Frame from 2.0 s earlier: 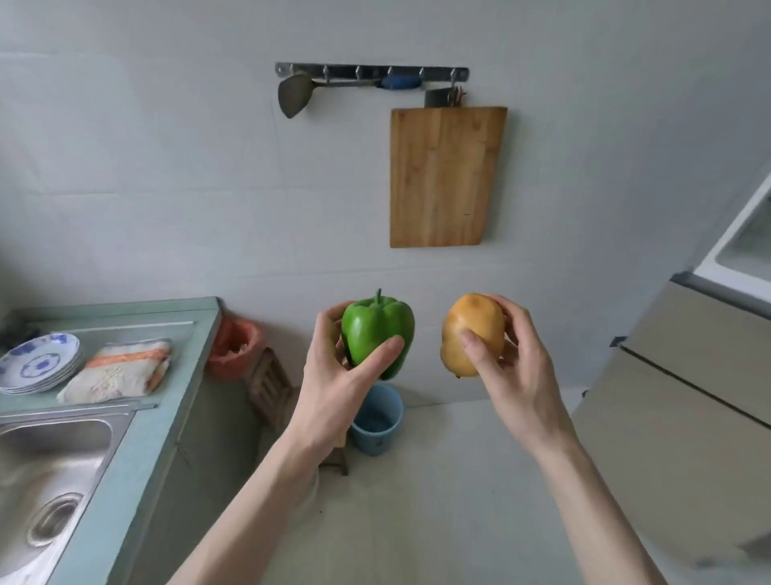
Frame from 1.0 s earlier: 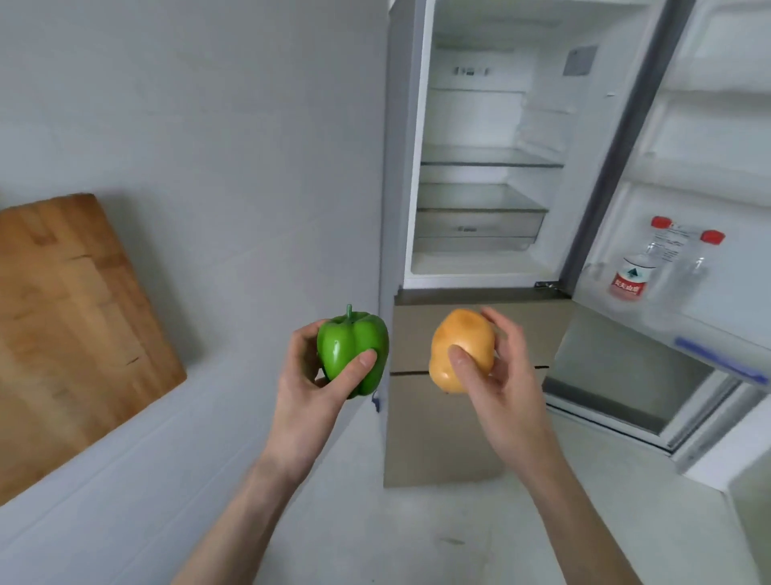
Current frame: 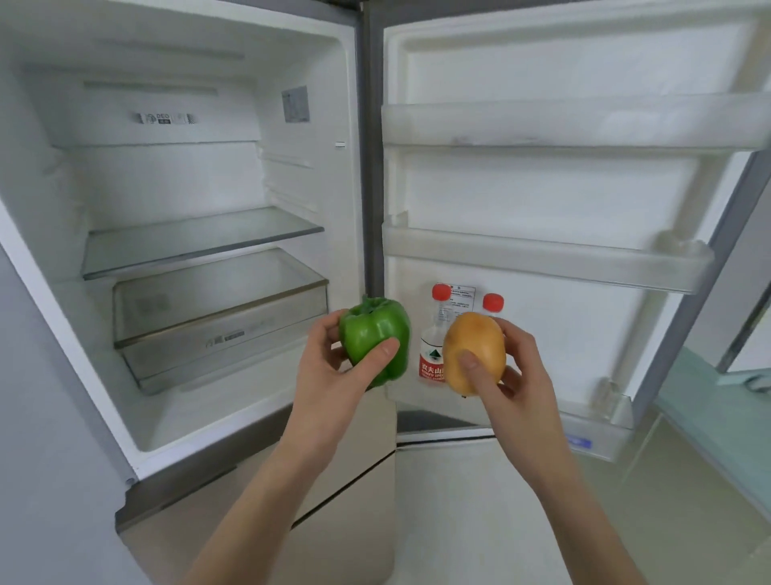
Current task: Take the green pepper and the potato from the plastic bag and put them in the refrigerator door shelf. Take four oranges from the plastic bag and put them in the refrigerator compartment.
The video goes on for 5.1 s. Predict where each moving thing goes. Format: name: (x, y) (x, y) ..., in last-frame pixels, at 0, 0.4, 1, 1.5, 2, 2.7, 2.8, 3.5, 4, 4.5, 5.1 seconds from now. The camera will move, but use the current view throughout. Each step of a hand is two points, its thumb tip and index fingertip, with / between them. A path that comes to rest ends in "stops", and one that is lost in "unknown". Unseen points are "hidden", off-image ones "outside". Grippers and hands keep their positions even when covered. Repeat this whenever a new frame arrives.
green bell pepper: (375, 339) (397, 225) (412, 186) (425, 201) (432, 206) (426, 208) (426, 208) (426, 208) hidden hidden hidden
yellow potato: (473, 353) (477, 255) (471, 187) (474, 203) (480, 219) (477, 218) (477, 218) (477, 218) hidden hidden hidden
left hand: (395, 349)/(361, 312) (415, 237)/(384, 209) (430, 199)/(412, 173) (443, 214)/(427, 190) (444, 219)/(428, 190) (436, 220)/(419, 182) (433, 218)/(417, 181) (460, 284)/(461, 254) outside unknown
right hand: (468, 361)/(488, 320) (479, 257)/(502, 233) (472, 185)/(500, 162) (466, 200)/(491, 189) (474, 212)/(490, 209) (480, 212)/(499, 197) (478, 216)/(495, 197) (548, 329)/(587, 299) outside unknown

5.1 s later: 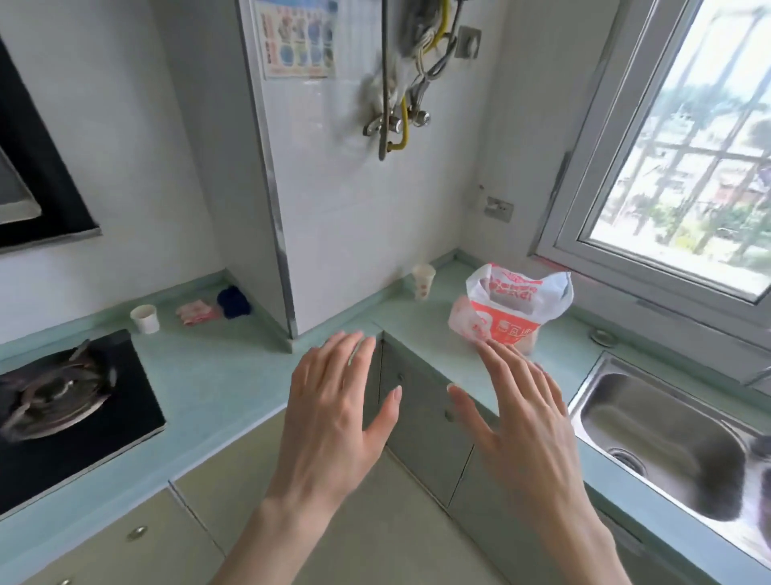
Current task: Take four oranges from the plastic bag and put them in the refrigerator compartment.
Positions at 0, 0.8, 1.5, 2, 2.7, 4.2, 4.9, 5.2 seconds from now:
orange: hidden (507, 310) (507, 310) (507, 310) (509, 309) (525, 253) (625, 308) (708, 385)
orange: hidden (527, 316) (527, 316) (527, 316) (526, 315) (560, 271) (669, 339) (765, 453)
left hand: (391, 384)/(365, 340) (497, 280)/(486, 264) (511, 259)/(505, 256) (509, 281)/(510, 277) (503, 311)/(511, 301) (530, 264)/(528, 238) (614, 320)/(639, 289) (688, 393)/(732, 366)
right hand: (458, 387)/(483, 344) (527, 299)/(548, 286) (537, 268)/(546, 255) (521, 288)/(523, 277) (522, 314)/(526, 311) (543, 273)/(574, 263) (639, 325)/(707, 340) (718, 423)/outside

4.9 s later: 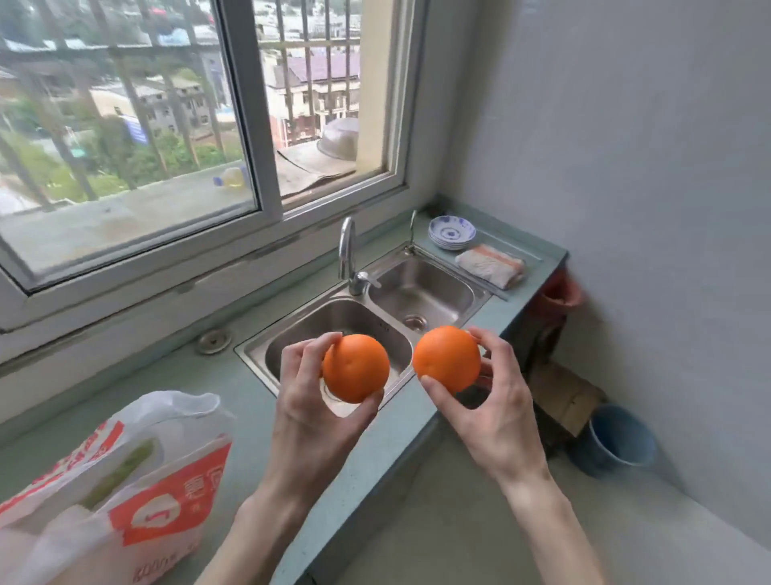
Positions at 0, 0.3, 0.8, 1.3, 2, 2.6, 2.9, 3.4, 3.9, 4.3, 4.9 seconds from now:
orange: (355, 368) (531, 370) outside outside outside hidden hidden hidden hidden hidden hidden
orange: (446, 359) (630, 385) outside outside hidden hidden hidden hidden hidden hidden hidden
left hand: (381, 397)/(346, 340) (562, 403)/(530, 340) outside outside outside unknown
right hand: (425, 383)/(468, 330) (612, 404)/(664, 358) outside outside unknown

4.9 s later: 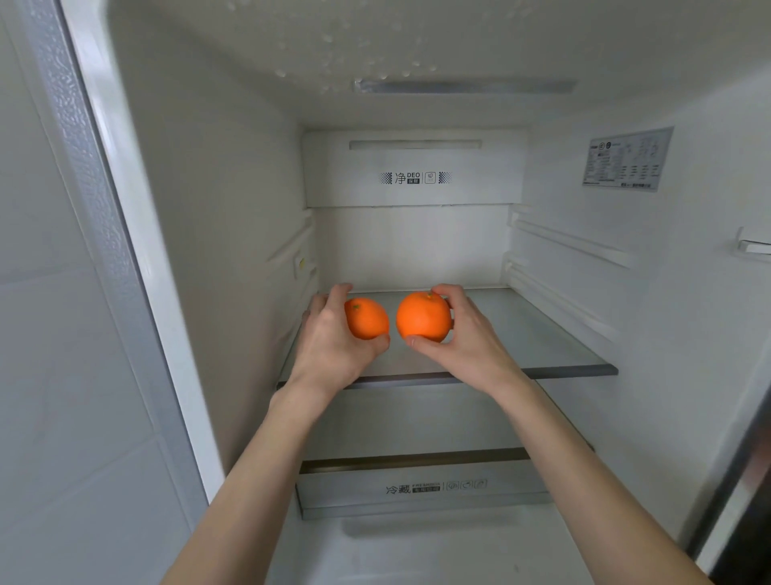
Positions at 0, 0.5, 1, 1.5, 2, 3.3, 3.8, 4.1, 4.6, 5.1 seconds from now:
left hand: (386, 336)/(352, 288) (386, 332)/(342, 289) (375, 350)/(337, 302) (400, 467)/(390, 416) outside unknown
right hand: (408, 340)/(432, 291) (409, 333)/(425, 289) (419, 344)/(451, 293) (494, 478)/(542, 420) unknown

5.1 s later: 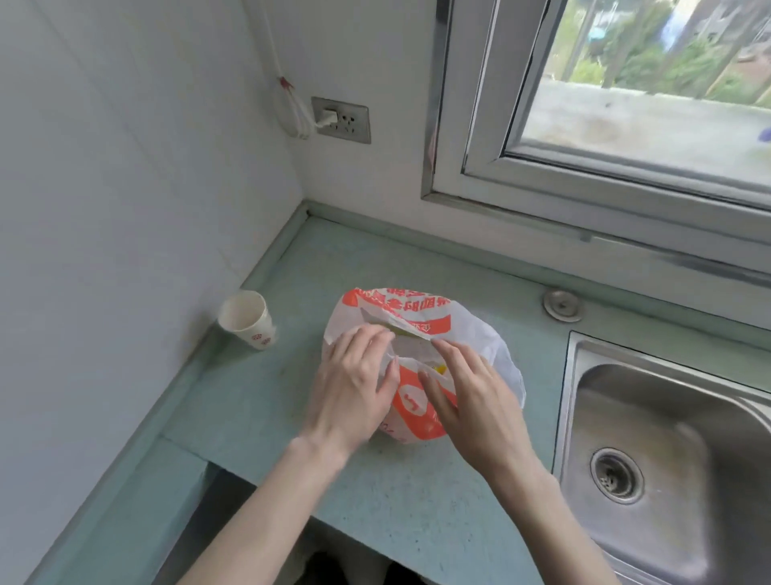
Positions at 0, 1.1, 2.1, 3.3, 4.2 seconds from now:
white and red plastic bag: (420, 361) (406, 352) (400, 351) (387, 356) (387, 356)
left hand: (392, 356)/(388, 336) (363, 396)/(355, 367) (350, 343)/(357, 340) (374, 337)/(352, 320) (370, 370)/(352, 333)
right hand: (423, 373)/(432, 342) (426, 339)/(442, 319) (391, 357)/(388, 327) (381, 396)/(395, 378) (384, 388)/(408, 365)

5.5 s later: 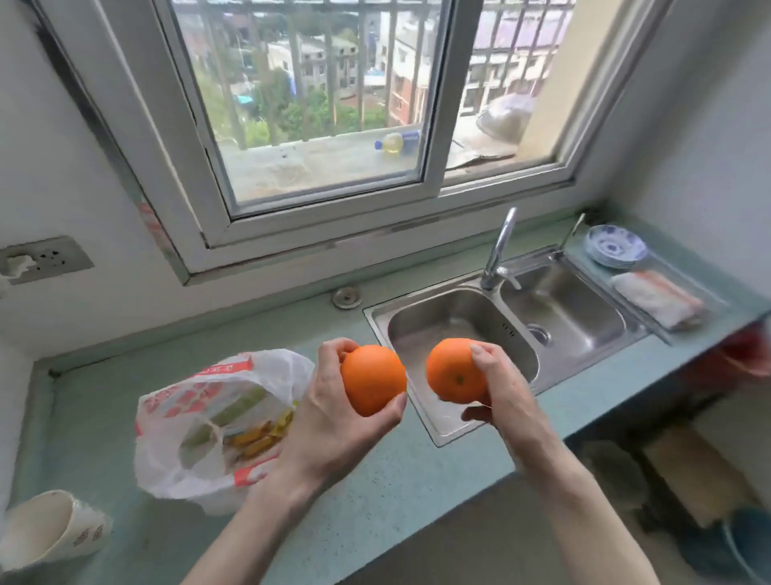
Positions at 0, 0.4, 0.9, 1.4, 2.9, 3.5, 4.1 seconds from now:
orange: (372, 380) (620, 445) outside hidden hidden hidden hidden
orange: (458, 370) (729, 476) outside hidden hidden hidden hidden
left hand: (406, 397)/(363, 347) (653, 485)/(631, 409) outside unknown
right hand: (477, 346)/(455, 346) outside/(718, 451) outside unknown

